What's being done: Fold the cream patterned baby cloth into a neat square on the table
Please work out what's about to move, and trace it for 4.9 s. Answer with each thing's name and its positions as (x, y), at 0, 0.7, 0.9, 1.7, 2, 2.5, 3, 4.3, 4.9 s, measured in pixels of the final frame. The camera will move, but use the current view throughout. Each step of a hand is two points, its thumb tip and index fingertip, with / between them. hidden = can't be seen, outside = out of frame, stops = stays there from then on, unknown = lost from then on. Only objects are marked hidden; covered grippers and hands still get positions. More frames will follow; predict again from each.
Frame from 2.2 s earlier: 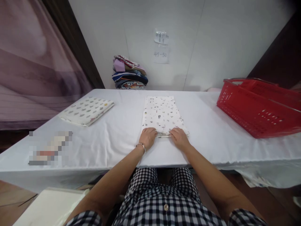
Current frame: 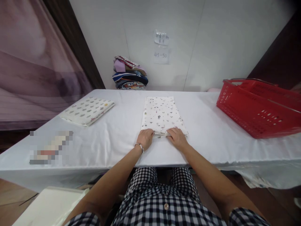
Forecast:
left hand: (152, 134)/(154, 135) (153, 139)/(154, 137) (151, 137)/(153, 138) (157, 137)/(158, 137) (158, 135)/(159, 137) (157, 135)/(158, 136) (150, 136)/(154, 134) (143, 140)/(150, 137) (145, 141)/(149, 139)
right hand: (168, 136)/(166, 132) (171, 134)/(167, 134) (172, 135)/(168, 136) (171, 134)/(167, 134) (171, 134)/(168, 133) (170, 135)/(168, 135) (171, 134)/(169, 134) (184, 136)/(176, 131) (182, 139)/(177, 137)

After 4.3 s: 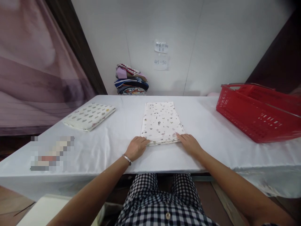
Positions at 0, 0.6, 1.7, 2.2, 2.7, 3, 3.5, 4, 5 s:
left hand: (143, 145)/(150, 142) (145, 146)/(149, 144) (170, 139)/(172, 130) unknown
right hand: (184, 141)/(176, 135) (182, 144)/(178, 142) (176, 116)/(176, 118) (174, 113)/(176, 115) (175, 111)/(175, 113) (174, 109)/(175, 112) (173, 108)/(175, 110) (172, 107)/(174, 109) (168, 119)/(167, 116)

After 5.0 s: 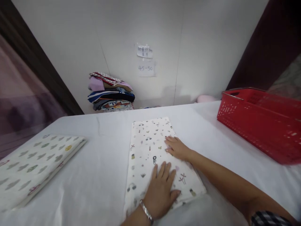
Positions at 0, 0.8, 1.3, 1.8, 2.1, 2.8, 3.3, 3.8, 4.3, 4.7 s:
cream patterned baby cloth: (158, 157) (158, 155) (157, 151) (157, 152) (157, 150) (156, 153) (158, 152) (158, 152) (160, 158) (162, 158)
left hand: (179, 193)/(177, 171) (184, 153)/(181, 154) (180, 146)/(176, 146) (181, 146)/(177, 148) (182, 138)/(175, 139) (177, 138)/(175, 139) (175, 130)/(172, 132) (179, 134)/(173, 129) (208, 192)/(196, 168) (202, 197)/(199, 191)
right hand: (168, 147)/(165, 141) (188, 154)/(187, 155) (189, 154)/(185, 155) (190, 156)/(186, 158) (190, 155)/(186, 158) (189, 154)/(186, 155) (189, 154)/(185, 155) (189, 154)/(186, 157) (193, 154)/(189, 155) (196, 151)/(191, 148)

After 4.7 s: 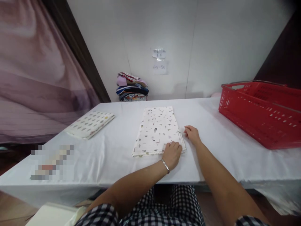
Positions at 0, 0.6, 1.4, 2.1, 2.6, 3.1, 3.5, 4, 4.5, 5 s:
cream patterned baby cloth: (159, 129) (155, 134) (141, 153) (152, 87) (159, 125) stops
left hand: (180, 151)/(180, 150) (169, 161)/(173, 160) (95, 176)/(101, 173) (110, 88)/(110, 83) (129, 135)/(129, 133) (126, 138)/(131, 136) (151, 139)/(152, 139) (150, 137)/(151, 139) (157, 138)/(159, 139) (156, 138)/(158, 139)
right hand: (185, 128)/(184, 128) (185, 135)/(184, 132) (178, 137)/(178, 137) (194, 75)/(193, 74) (188, 128)/(190, 129) (187, 131)/(187, 129) (167, 138)/(164, 139) (167, 136)/(165, 138) (167, 135)/(164, 136) (167, 136)/(163, 136)

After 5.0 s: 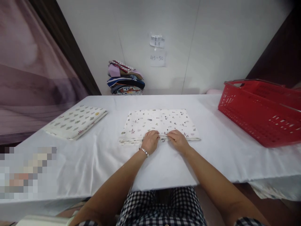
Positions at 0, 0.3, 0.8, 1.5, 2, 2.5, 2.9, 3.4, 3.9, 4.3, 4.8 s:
right hand: (170, 136)/(165, 135) (173, 138)/(169, 137) (173, 137)/(173, 140) (183, 138)/(181, 138) (188, 138)/(186, 138) (188, 136)/(185, 136) (188, 136)/(185, 135) (187, 136)/(184, 136) (188, 138)/(186, 139) stops

